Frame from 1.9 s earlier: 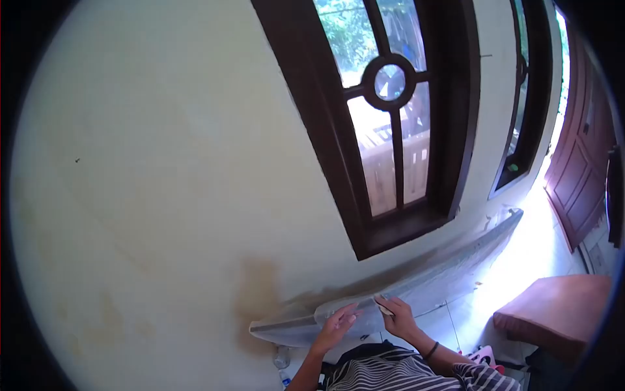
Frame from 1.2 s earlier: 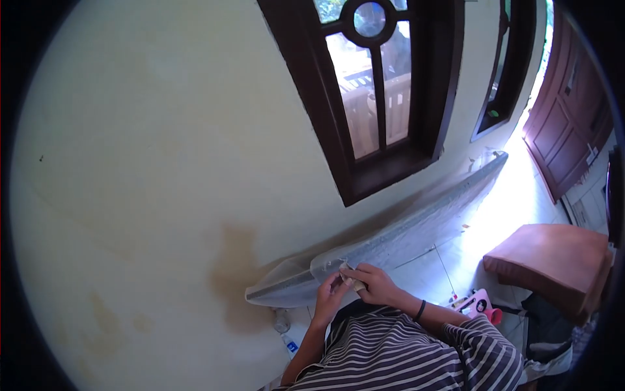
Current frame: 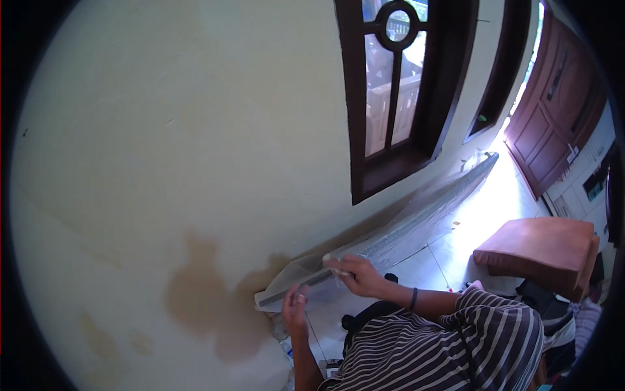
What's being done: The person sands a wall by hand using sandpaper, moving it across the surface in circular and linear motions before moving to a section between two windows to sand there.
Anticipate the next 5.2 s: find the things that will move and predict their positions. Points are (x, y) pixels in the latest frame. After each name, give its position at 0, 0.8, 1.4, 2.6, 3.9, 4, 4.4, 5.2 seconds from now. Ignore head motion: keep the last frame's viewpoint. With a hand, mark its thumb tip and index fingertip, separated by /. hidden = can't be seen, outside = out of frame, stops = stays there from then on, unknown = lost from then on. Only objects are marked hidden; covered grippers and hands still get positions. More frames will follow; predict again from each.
folded sandpaper sheet: (334, 267) (331, 83) (333, 86) (337, 92) stops
left hand: (298, 296)/(296, 284) (319, 129)/(260, 146) (312, 126)/(258, 144) stops
right hand: (340, 274)/(326, 259) (329, 93)/(317, 79) (326, 85)/(318, 73) stops

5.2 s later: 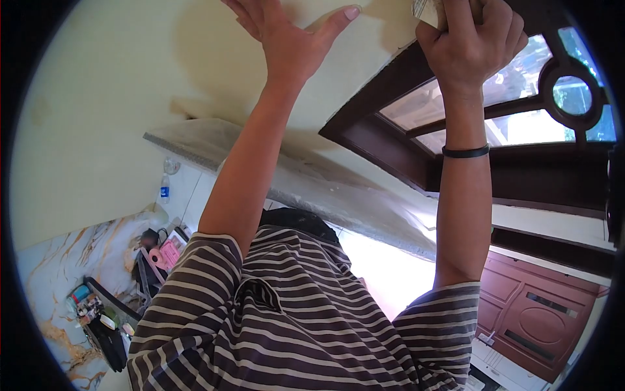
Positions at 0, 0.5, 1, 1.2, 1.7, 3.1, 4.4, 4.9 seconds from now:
folded sandpaper sheet: (433, 12) (432, 11) (433, 10) (432, 8) (432, 10) (358, 51) (353, 46) outside
right hand: outside outside outside outside outside (369, 62)/(358, 34) (366, 63)/(361, 44) (436, 17)/outside

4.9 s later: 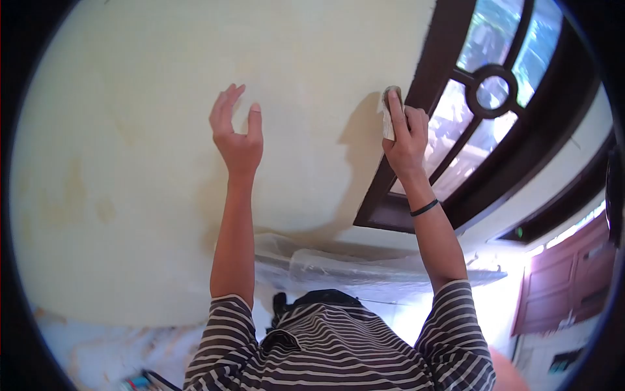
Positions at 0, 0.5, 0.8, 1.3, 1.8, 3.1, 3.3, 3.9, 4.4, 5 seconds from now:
folded sandpaper sheet: (391, 111) (375, 122) (360, 130) stops
left hand: (254, 107)/(242, 88) (297, 106)/(258, 48) (312, 106)/(274, 45) (312, 107)/(271, 45) unknown
right hand: (390, 127)/(388, 93) (365, 143)/(381, 108) (352, 134)/(376, 113) (347, 133)/(369, 114) stops

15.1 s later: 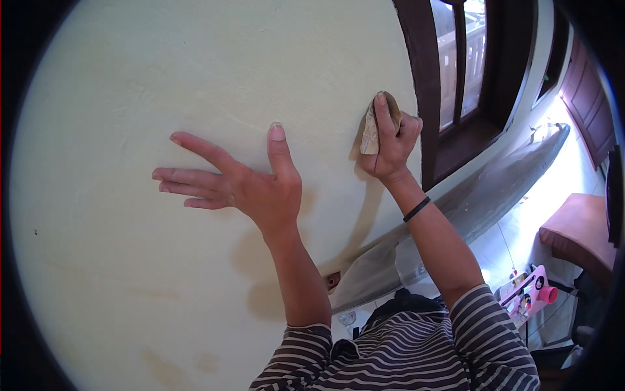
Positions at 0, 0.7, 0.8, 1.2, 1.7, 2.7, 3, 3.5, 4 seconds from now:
folded sandpaper sheet: (376, 122) (291, 143) (283, 138) (288, 144) (295, 155) (285, 141) (291, 146) (290, 148) (312, 102)
left hand: (276, 129)/(177, 138) (183, 101)/(135, 62) (179, 106)/(131, 69) (177, 108)/(132, 69) unknown
right hand: (369, 133)/(378, 95) (306, 145)/(280, 115) (301, 143)/(278, 115) (300, 145)/(283, 123) (304, 152)/(285, 130) (298, 144)/(274, 119) (302, 145)/(280, 123) (293, 152)/(277, 126) (318, 110)/(291, 69)

